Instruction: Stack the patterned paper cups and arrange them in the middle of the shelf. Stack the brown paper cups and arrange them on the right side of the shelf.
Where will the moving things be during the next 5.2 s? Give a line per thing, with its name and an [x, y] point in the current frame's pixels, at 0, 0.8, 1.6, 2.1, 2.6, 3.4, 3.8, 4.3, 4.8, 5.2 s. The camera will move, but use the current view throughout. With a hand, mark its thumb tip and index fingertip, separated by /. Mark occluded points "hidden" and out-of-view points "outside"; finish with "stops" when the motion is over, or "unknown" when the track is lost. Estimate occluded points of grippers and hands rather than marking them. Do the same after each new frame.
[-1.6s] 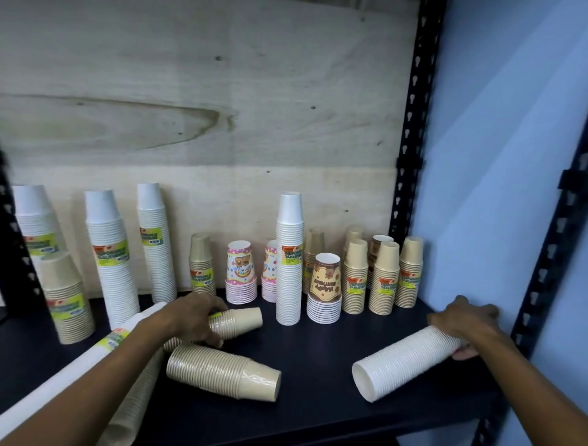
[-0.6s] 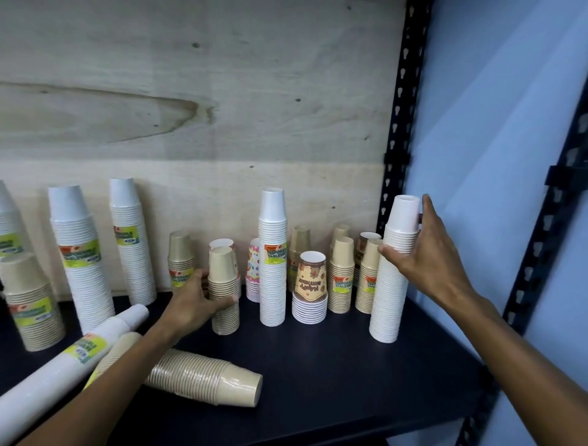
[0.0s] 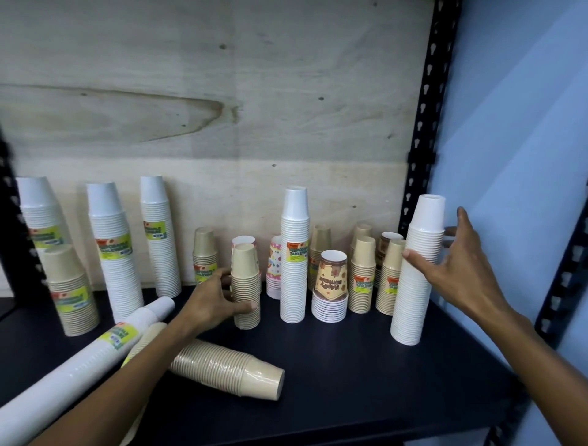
brown paper cup stack: [245, 287] [215, 273] [215, 273] [215, 273] [215, 273] [215, 273] [215, 273] [215, 273] [227, 288] [238, 290]
brown paper cup stack: [227, 370] [227, 370] [251, 354] [308, 325] [311, 318] [300, 315] stops
brown paper cup stack: [142, 348] [142, 348] [151, 391] [206, 342] [232, 322] [256, 317] stops
left hand: [255, 309]/[234, 270] [133, 337]/[115, 320] [189, 348]/[159, 342] [231, 326]/[215, 302] [252, 328]/[232, 288] [268, 361]/[250, 314] [213, 266]/[206, 263] [245, 247]/[258, 238] [240, 246]/[248, 243] [254, 246]/[247, 241]
right hand: [403, 253]/[457, 207] [212, 384]/[218, 326] [259, 381]/[258, 335] [311, 321]/[308, 281] [303, 314]/[306, 267] [291, 363]/[294, 318] [305, 333]/[303, 316] [329, 316]/[311, 316] [332, 312]/[311, 318] [333, 313]/[312, 320]

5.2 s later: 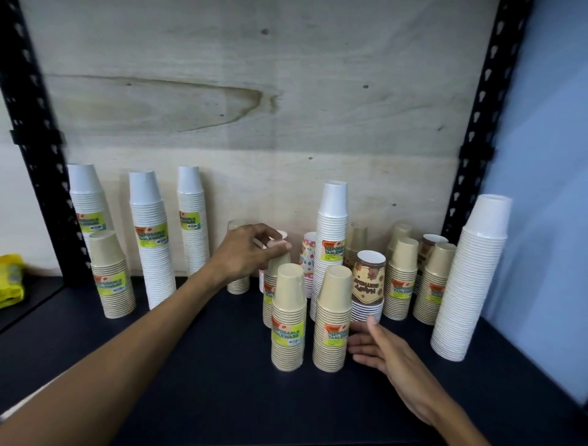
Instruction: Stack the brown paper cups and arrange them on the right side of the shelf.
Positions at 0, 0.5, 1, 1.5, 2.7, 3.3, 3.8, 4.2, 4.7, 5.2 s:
white paper cup stack: [103, 366] [103, 366] [103, 366] [133, 351] [224, 255] [230, 255] stops
left hand: [289, 242]/[282, 237] [271, 234]/[267, 229] [169, 325]/[159, 302] [163, 349]/[150, 301] [251, 268]/[210, 238] [246, 305]/[219, 268] [245, 311]/[221, 273] [245, 319]/[223, 278] [236, 330]/[220, 286] [103, 282]/[93, 277]
right hand: [372, 320]/[347, 324] [374, 321]/[350, 324] [375, 325]/[353, 325] [360, 344]/[355, 336] [364, 370]/[351, 331] [364, 369]/[352, 332] [362, 369]/[352, 333] [363, 368]/[352, 332] [341, 358]/[351, 332] [336, 282]/[335, 275]

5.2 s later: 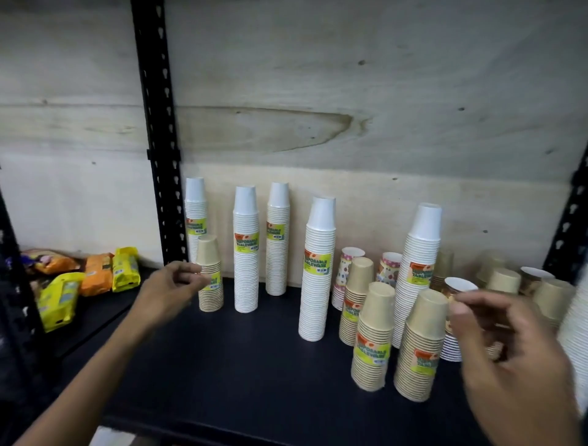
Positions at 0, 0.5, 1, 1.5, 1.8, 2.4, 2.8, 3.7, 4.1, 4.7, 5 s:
white paper cup stack: [246, 249] [246, 249] [244, 248] [233, 236] [225, 230] [215, 229] stops
white paper cup stack: [277, 238] [277, 238] [277, 238] [277, 238] [277, 238] [277, 238] [279, 235] [268, 254] [287, 270] [254, 283] [214, 289]
brown paper cup stack: [210, 273] [210, 273] [210, 273] [210, 273] [210, 273] [210, 273] [208, 274] [205, 286] [242, 288] [231, 297] [231, 297]
left hand: [210, 279]/[202, 274] [188, 239]/[178, 237] [196, 273]/[184, 254] [205, 276]/[199, 253] [204, 279]/[194, 254] [212, 283]/[194, 267] [219, 292]/[206, 271] [219, 309]/[209, 285] [256, 312]/[244, 288] [211, 305]/[209, 298] [210, 310]/[206, 283]
right hand: [457, 307]/[455, 300] [243, 267]/[261, 255] [236, 289]/[256, 272] [232, 281]/[245, 268] [231, 277]/[241, 267] [263, 274]/[282, 270] [259, 272]/[285, 264] [254, 293]/[275, 281] [268, 313]/[294, 294] [236, 335]/[266, 312] [198, 340]/[232, 315]

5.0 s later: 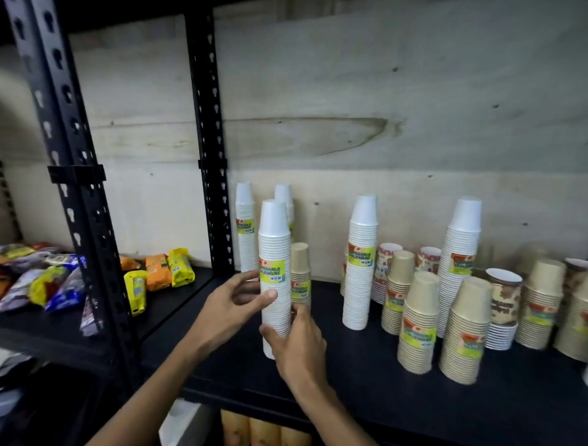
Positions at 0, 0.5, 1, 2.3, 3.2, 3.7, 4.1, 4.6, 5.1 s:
white paper cup stack: [286, 204] [286, 204] [286, 204] [286, 204] [279, 233] [282, 232] [276, 230] [275, 228] [277, 233]
white paper cup stack: [275, 278] [248, 265] [240, 253] [237, 241] stops
brown paper cup stack: [300, 278] [300, 278] [295, 274] [310, 280] [312, 285] stops
left hand: [275, 294]/[265, 273] [255, 285]/[246, 262] [248, 269]/[236, 248] [248, 282]/[234, 255] [245, 294]/[231, 266] [243, 293]/[229, 267] [242, 293]/[229, 267] [243, 292]/[228, 266] [240, 302]/[221, 273]
right hand: [261, 322]/[287, 303] [289, 315]/[309, 298] [285, 293]/[306, 279] [302, 299]/[320, 279] [264, 281]/[289, 274] [274, 276]/[294, 265] [271, 273]/[286, 262] [267, 272]/[283, 264] [267, 291]/[288, 279]

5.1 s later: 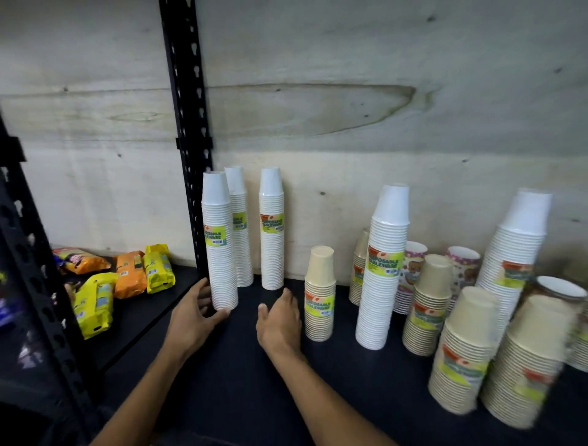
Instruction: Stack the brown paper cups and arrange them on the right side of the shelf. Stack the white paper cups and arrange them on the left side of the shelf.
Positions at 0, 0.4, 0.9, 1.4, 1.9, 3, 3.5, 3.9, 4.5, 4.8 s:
white paper cup stack: [382, 267] [382, 267] [382, 267] [382, 267] [396, 247] [243, 146] [180, 236] [191, 266] [195, 262] [196, 263]
white paper cup stack: [510, 269] [510, 269] [510, 269] [510, 269] [514, 256] [384, 115] [267, 212] [266, 245] stops
left hand: [230, 314]/[207, 278] [227, 314]/[201, 291] [359, 206]/[334, 190] [432, 211]/[384, 189] [431, 187]/[391, 175] [272, 39]/[237, 32] [189, 159]/[157, 142] [195, 204]/[171, 183] [207, 220]/[180, 183] [205, 235]/[182, 195]
right hand: [264, 302]/[288, 285] [279, 325]/[290, 307] [457, 219]/[453, 210] [514, 200]/[550, 189] [520, 192]/[530, 194] outside/[417, 34] [256, 135]/[284, 147] [251, 191]/[276, 190] [243, 192]/[274, 187] [242, 191]/[278, 186]

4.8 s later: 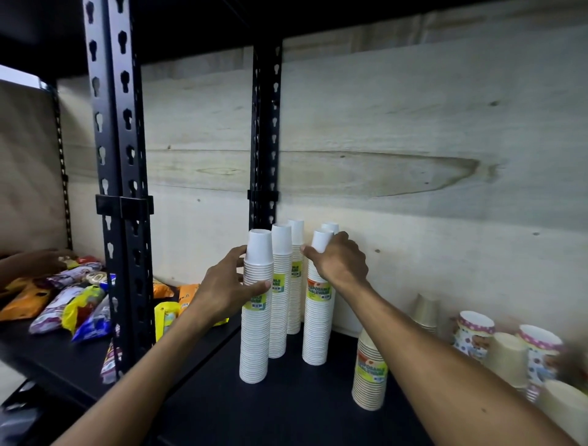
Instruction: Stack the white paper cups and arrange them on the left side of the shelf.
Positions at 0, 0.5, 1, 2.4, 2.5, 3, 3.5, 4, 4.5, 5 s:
white paper cup stack: [256, 306] [256, 305] [255, 303] [255, 297] [255, 297] [256, 295] [260, 295] stops
left hand: [270, 283]/[254, 244] [266, 319]/[251, 280] [264, 319]/[251, 284] [264, 319]/[252, 293] [264, 319]/[252, 292] [265, 317]/[252, 289] [270, 316]/[256, 289] [271, 317]/[257, 290] [272, 317]/[257, 289] [269, 315]/[245, 281]
right hand: [304, 244]/[336, 241] [305, 248]/[329, 250] [302, 246]/[330, 254] [274, 221]/[289, 222] [273, 223]/[289, 222] [276, 225]/[290, 222] [304, 216]/[322, 233] [306, 236]/[320, 239] [303, 233]/[321, 232] [301, 234]/[320, 233]

